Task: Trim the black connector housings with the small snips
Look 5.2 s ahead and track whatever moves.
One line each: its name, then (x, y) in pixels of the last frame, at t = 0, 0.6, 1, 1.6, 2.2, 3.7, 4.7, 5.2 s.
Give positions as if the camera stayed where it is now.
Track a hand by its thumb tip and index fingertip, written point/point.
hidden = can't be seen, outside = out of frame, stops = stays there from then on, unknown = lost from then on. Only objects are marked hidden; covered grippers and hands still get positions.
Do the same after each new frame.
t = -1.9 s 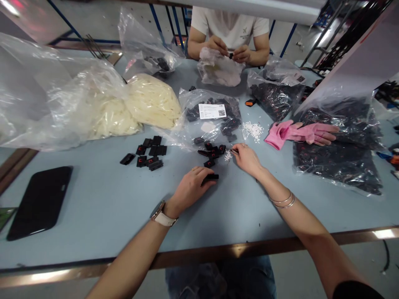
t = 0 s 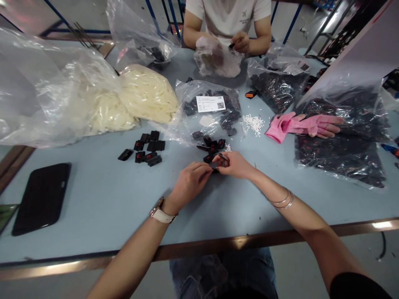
small metal snips: (223, 159) (221, 161) (222, 160) (220, 164) (216, 169) (213, 175) (230, 163) (230, 164)
black connector housing: (212, 170) (211, 170) (211, 171) (208, 171) (206, 175) (204, 175) (208, 170) (208, 171)
right hand: (218, 169)/(213, 165) (218, 169)/(212, 165) (218, 169)/(212, 164) (218, 169)/(209, 164) (220, 170)/(210, 164) (215, 173)/(211, 171) (225, 154)/(219, 165) (222, 157)/(218, 167)

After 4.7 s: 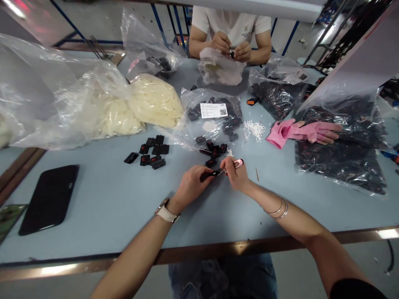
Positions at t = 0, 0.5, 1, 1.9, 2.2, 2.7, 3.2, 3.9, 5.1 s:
small metal snips: (232, 167) (231, 168) (228, 167) (231, 168) (229, 168) (232, 170) (233, 163) (248, 156) (235, 150)
black connector housing: (209, 174) (210, 175) (209, 174) (210, 175) (209, 175) (210, 174) (200, 176) (166, 160) (166, 160)
black connector housing: (211, 163) (211, 163) (211, 163) (211, 163) (211, 163) (211, 163) (211, 163) (210, 166) (209, 172)
left hand: (212, 176)/(212, 174) (212, 176)/(212, 174) (212, 176)/(212, 174) (212, 176)/(212, 174) (212, 176)/(212, 174) (212, 176)/(212, 174) (201, 178)/(207, 172) (210, 172)/(214, 167) (210, 173)/(212, 169)
right hand: (227, 158)/(221, 169) (223, 161)/(220, 171) (220, 163)/(219, 172) (221, 163)/(219, 172) (220, 163)/(219, 172) (224, 162)/(219, 172) (232, 152)/(226, 164) (243, 145)/(240, 159) (237, 151)/(232, 149)

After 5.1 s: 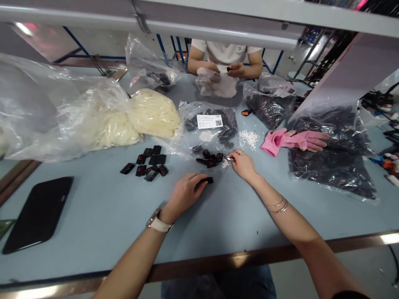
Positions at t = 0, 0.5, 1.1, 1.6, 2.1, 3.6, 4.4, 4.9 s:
small metal snips: (231, 159) (233, 162) (227, 164) (222, 172) (218, 176) stops
right hand: (233, 159)/(228, 158) (233, 166)/(232, 169) (231, 167)/(231, 166) (219, 177)/(215, 178) (215, 181)/(212, 175) (216, 180)/(210, 176) (215, 184)/(211, 176) (215, 183)/(212, 174)

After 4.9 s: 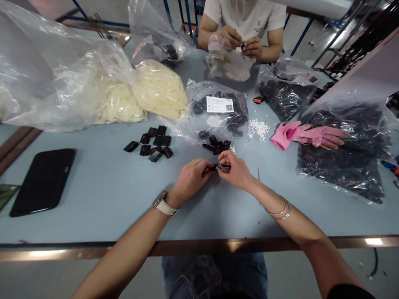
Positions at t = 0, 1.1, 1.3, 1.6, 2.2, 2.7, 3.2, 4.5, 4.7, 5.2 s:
small metal snips: (224, 167) (220, 175) (238, 163) (235, 166) (230, 167) (229, 168) (232, 166) (229, 169) stops
right hand: (220, 171)/(218, 161) (217, 174)/(211, 165) (232, 156)/(222, 157) (228, 159)/(221, 168) (222, 162)/(219, 168) (221, 163)/(218, 168) (224, 160)/(220, 166) (222, 163)/(218, 169) stops

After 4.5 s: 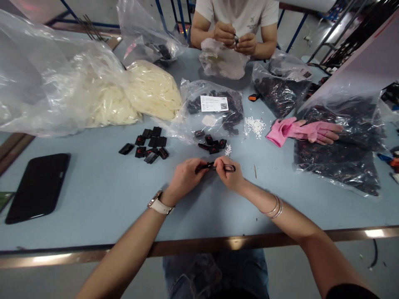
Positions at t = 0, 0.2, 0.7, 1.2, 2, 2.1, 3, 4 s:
small metal snips: (226, 168) (224, 169) (225, 167) (235, 159) (216, 165) (217, 166) (233, 150) (229, 154)
black connector housing: (204, 166) (204, 166) (204, 166) (199, 167) (172, 143) stops
black connector housing: (214, 150) (214, 150) (214, 150) (214, 150) (209, 163) (206, 167) stops
right hand: (218, 162)/(215, 168) (216, 163)/(214, 169) (218, 162)/(214, 167) (229, 152)/(225, 165) (214, 165)/(207, 156) (212, 166)/(206, 156) (229, 155)/(230, 155) (229, 156)/(231, 155)

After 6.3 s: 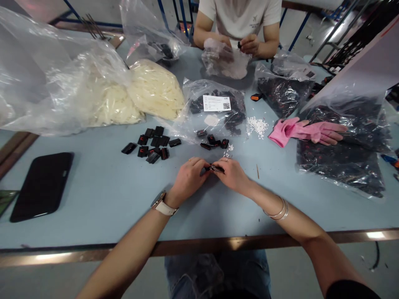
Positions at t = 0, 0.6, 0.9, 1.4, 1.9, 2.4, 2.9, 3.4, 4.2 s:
small metal snips: (218, 169) (221, 164) (219, 166) (221, 162) (220, 164) (217, 173) (224, 161) (221, 166) (215, 177)
right hand: (213, 169)/(209, 171) (215, 166)/(215, 169) (213, 168)/(213, 170) (215, 165)/(219, 171) (214, 166)/(213, 170) (215, 172)/(208, 169) (216, 163)/(214, 163) (219, 169)/(211, 161) (215, 171)/(211, 171)

